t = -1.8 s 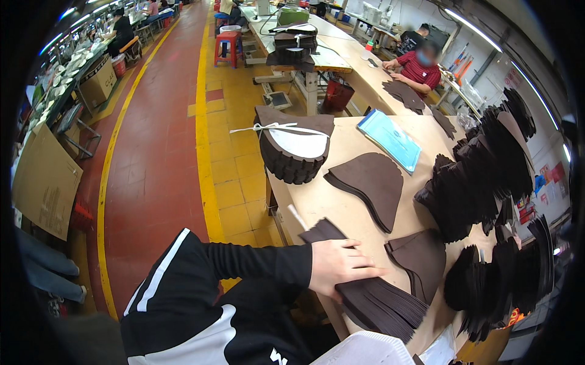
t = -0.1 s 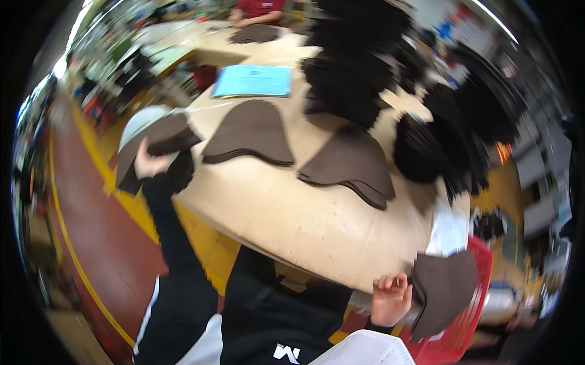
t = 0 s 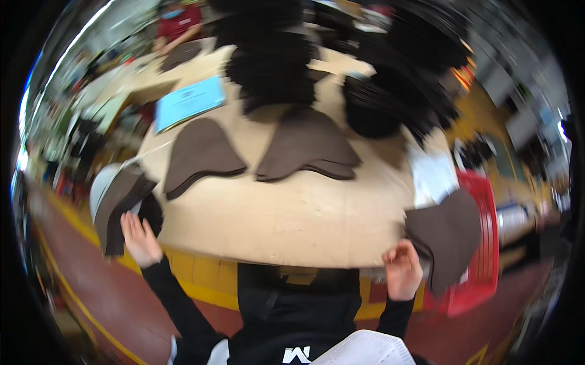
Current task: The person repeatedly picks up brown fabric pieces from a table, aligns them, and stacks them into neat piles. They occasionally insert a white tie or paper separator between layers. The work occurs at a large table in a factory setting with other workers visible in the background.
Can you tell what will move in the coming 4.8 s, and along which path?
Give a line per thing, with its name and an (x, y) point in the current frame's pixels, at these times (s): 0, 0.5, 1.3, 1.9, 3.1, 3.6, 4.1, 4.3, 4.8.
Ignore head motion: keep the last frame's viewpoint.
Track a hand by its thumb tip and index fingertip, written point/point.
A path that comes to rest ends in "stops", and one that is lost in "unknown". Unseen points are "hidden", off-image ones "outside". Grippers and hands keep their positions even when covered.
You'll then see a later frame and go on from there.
stack of bell-shaped brown fabric pieces: (445, 234) (443, 231) (439, 236) (373, 201) (333, 206) (325, 208) (385, 232) (392, 229) (337, 231)
left hand: (126, 217)/(127, 205) (204, 197)/(210, 188) (417, 212)/(412, 198) (307, 201)/(303, 167) (294, 203)/(287, 172) (280, 208)/(279, 190) (343, 242)/(360, 224) (345, 238)/(364, 219) (293, 228)/(291, 204)
right hand: (415, 251)/(403, 244) (454, 261)/(471, 264) (447, 269)/(446, 265) (387, 255)/(401, 226) (350, 223)/(366, 207) (351, 226)/(360, 211) (400, 221)/(392, 208) (397, 221)/(391, 205) (365, 235)/(370, 221)

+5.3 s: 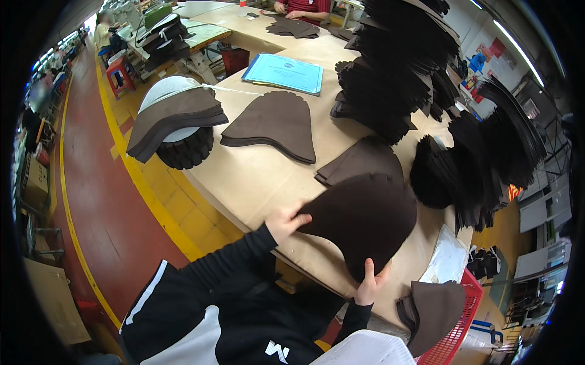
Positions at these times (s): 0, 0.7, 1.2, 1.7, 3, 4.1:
stack of bell-shaped brown fabric pieces: (363, 217) (287, 119) (300, 126) (322, 143) (322, 143) hidden
thin bunch of bell-shaped brown fabric pieces: hidden hidden (432, 309) (425, 309) (414, 253) (273, 118)
thick stack of brown fabric pieces with grey patches: hidden hidden hidden (404, 321) (416, 317) (415, 308)
left hand: (310, 216)/(312, 198) (248, 118)/(239, 107) (261, 127)/(269, 110) (397, 264)/(410, 257) (390, 222)/(395, 214) (239, 101)/(238, 85)
right hand: (371, 259)/(386, 245) (412, 311)/(433, 303) (425, 337)/(435, 343) (404, 339)/(410, 335) (391, 347)/(404, 350) (407, 336)/(414, 333)

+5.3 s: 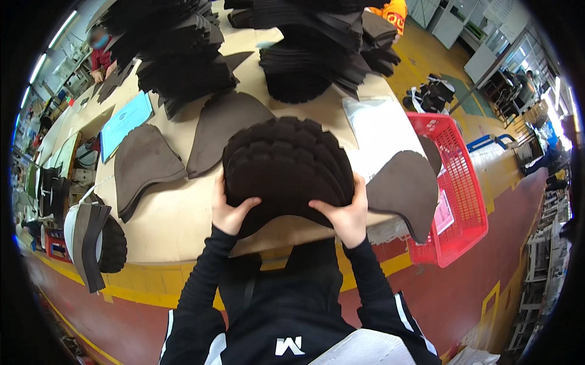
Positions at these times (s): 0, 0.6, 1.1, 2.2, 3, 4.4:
thick stack of brown fabric pieces with grey patches: (288, 172) (277, 204) (277, 180) (270, 186) (253, 183) (237, 221)
left hand: (259, 202)/(228, 165) (254, 223)/(236, 163) (262, 219)/(229, 164) (255, 217)/(230, 173) (229, 213)/(201, 172) (200, 220)/(195, 201)
right hand: (311, 203)/(342, 170) (301, 210)/(354, 155) (320, 196)/(337, 151) (310, 211)/(331, 181) (290, 218)/(317, 164) (283, 226)/(292, 202)

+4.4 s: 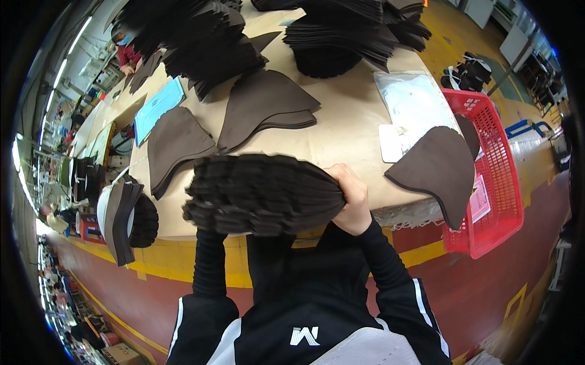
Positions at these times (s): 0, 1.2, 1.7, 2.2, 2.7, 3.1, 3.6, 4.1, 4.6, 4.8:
thick stack of brown fabric pieces with grey patches: (263, 194) (310, 162) (248, 158) (237, 162) (241, 163) (246, 160) (252, 160) (260, 159) stops
left hand: (228, 195)/(224, 177) (281, 247)/(269, 170) (266, 205)/(269, 185) (264, 204)/(266, 184) (264, 209)/(266, 184) (267, 210)/(269, 186) (272, 213)/(271, 185) (276, 217)/(270, 186) stops
right hand: (309, 200)/(318, 175) (316, 135)/(312, 114) (300, 150)/(293, 142) (258, 171)/(261, 154) (263, 167)/(264, 158) (278, 162)/(267, 150) (278, 154)/(275, 136) (275, 156)/(273, 149) (271, 157)/(268, 146) (263, 161)/(267, 147)

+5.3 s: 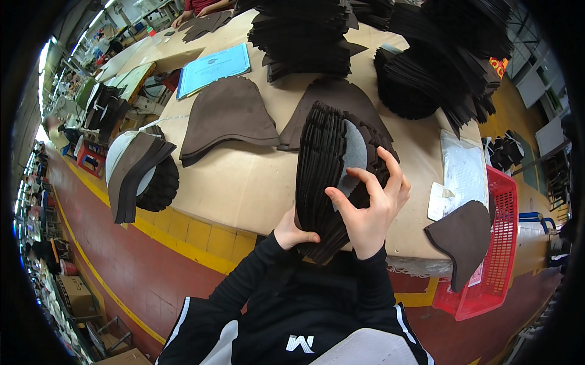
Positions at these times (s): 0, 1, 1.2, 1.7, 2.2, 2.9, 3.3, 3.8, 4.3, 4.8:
thick stack of brown fabric pieces with grey patches: (336, 173) (340, 178) (342, 177) (343, 178) (342, 178) (369, 184) (402, 183) (400, 189) (415, 215) (384, 197)
few bell-shaped brown fabric pieces: hidden hidden hidden hidden hidden hidden hidden (362, 83) (340, 102) (340, 102)
left hand: (321, 239)/(320, 200) (310, 249)/(320, 198) (306, 247)/(322, 196) (307, 237)/(321, 197) (307, 235)/(319, 197) (347, 249)/(320, 192) (363, 248)/(357, 192) (319, 82)/(325, 104) (320, 161)/(304, 117) (355, 197)/(353, 152)
right hand: (342, 186)/(355, 177) (344, 194)/(357, 182) (357, 193)/(358, 179) (352, 187)/(357, 176) (346, 186)/(350, 178) (355, 232)/(418, 223) (408, 224)/(413, 211) (410, 220)/(432, 214) (407, 261)/(453, 246) (402, 240)/(437, 199)

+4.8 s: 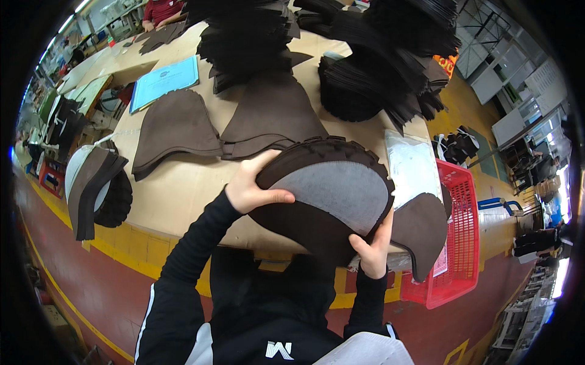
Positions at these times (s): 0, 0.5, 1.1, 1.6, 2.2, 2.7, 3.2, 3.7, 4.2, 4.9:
thick stack of brown fabric pieces with grey patches: (325, 196) (292, 195) (329, 173) (264, 173) (276, 177) (286, 180) (287, 181) (279, 181) (277, 181) (283, 180)
left hand: (295, 198)/(290, 156) (260, 220)/(245, 178) (276, 181)/(249, 145) (281, 247)/(277, 203) (277, 241)/(267, 189) (274, 246)/(271, 196) (269, 247)/(268, 196) (264, 247)/(269, 207) (263, 244)/(270, 212) (265, 245)/(268, 204)
right hand: (350, 237)/(382, 194) (309, 232)/(337, 206) (319, 223)/(341, 209) (268, 238)/(281, 200) (298, 192)/(314, 162) (317, 185)/(322, 168) (316, 184)/(317, 171) (304, 182)/(313, 159) (317, 178)/(330, 158) (317, 178)/(319, 167)

